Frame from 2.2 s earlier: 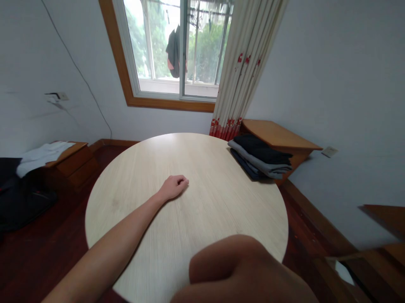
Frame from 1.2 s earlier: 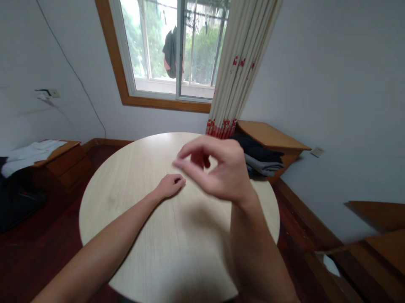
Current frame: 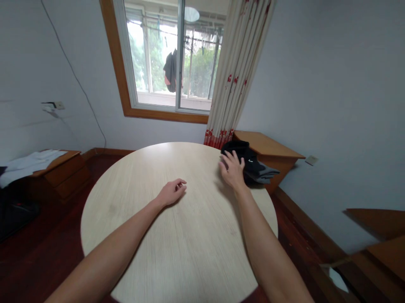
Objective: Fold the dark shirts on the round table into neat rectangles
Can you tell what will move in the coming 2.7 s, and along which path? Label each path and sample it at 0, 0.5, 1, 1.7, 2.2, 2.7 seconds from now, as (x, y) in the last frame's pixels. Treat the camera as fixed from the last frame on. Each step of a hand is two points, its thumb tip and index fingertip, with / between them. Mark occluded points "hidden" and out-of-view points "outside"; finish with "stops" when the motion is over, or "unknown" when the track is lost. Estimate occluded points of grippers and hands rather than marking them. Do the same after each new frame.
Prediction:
black shirt: (244, 160) (192, 191) (196, 206) (194, 208) (193, 195) (183, 180)
left hand: (186, 187)/(186, 184) (179, 183)/(177, 174) (170, 172)/(170, 174) (182, 210)/(184, 191) (171, 171)/(171, 173) (158, 169)/(156, 164)
right hand: (220, 164)/(218, 158) (199, 187)/(199, 174) (202, 186)/(207, 187) (201, 193)/(201, 182) (208, 178)/(208, 178) (214, 178)/(213, 176)

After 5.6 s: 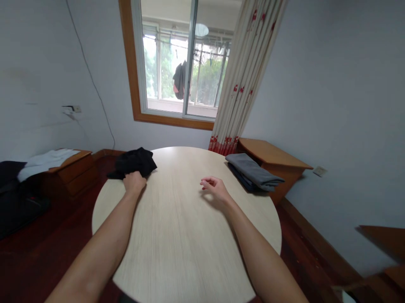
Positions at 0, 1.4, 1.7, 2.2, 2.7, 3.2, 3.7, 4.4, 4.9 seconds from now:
black shirt: (134, 162) (144, 169) (174, 176) (157, 162) (159, 177) (136, 165) (135, 176) stops
gray printed shirt: (254, 171) (254, 171) (254, 171) (254, 171) (254, 171) (254, 171) (252, 168) (195, 195) (194, 193)
left hand: (141, 176)/(139, 172) (177, 180)/(173, 174) (205, 197)/(212, 191) (161, 172)/(158, 166) (182, 174)/(181, 169) (152, 167)/(153, 163) (183, 185)/(183, 189) (191, 193)/(188, 176) (192, 197)/(195, 187)
right hand: (201, 181)/(202, 182) (201, 187)/(201, 188) (210, 179)/(210, 178) (216, 178)/(214, 178) (213, 181)/(212, 182) (231, 173)/(229, 172) (254, 179)/(257, 175) (206, 181)/(206, 181) (203, 184)/(202, 175)

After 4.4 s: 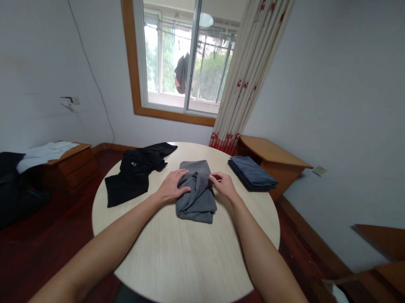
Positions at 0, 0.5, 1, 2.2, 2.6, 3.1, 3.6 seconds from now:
gray printed shirt: (196, 191) (195, 189) (186, 181) (195, 185) (190, 193) (205, 187) (185, 196)
left hand: (192, 189)/(189, 172) (193, 193)/(196, 183) (171, 166)/(170, 163) unknown
right hand: (207, 178)/(207, 178) (204, 181)/(203, 171) (204, 190)/(200, 177) (229, 165)/(229, 159) (197, 178)/(196, 178) unknown

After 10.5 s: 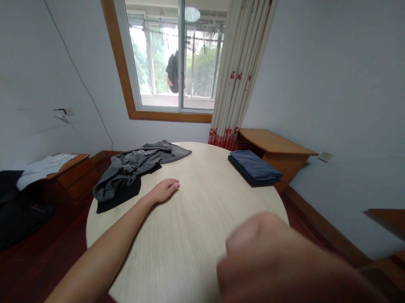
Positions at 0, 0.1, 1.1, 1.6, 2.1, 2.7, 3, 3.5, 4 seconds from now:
slate-blue shirt: (255, 165) (255, 165) (241, 165) (191, 187) (200, 199) (192, 202) (192, 200) (192, 199) (179, 178)
left hand: (180, 184)/(181, 187) (180, 184)/(180, 187) (180, 185)/(182, 184) (176, 190)/(179, 184) (188, 185)/(191, 184) (189, 190)/(186, 179) (186, 187)/(184, 176) (183, 182)/(184, 180) (157, 166)/(156, 164)

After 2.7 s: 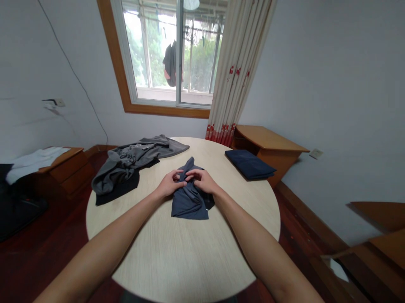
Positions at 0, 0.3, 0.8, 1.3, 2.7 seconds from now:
slate-blue shirt: (190, 194) (190, 193) (190, 192) (178, 172) (194, 171)
left hand: (187, 183)/(184, 173) (185, 180)/(182, 170) (182, 176)/(183, 174) (155, 159)/(154, 158) (165, 177)/(163, 164)
right hand: (195, 184)/(185, 176) (198, 182)/(191, 174) (197, 188)/(192, 187) (240, 157)/(240, 158) (241, 152)/(240, 157)

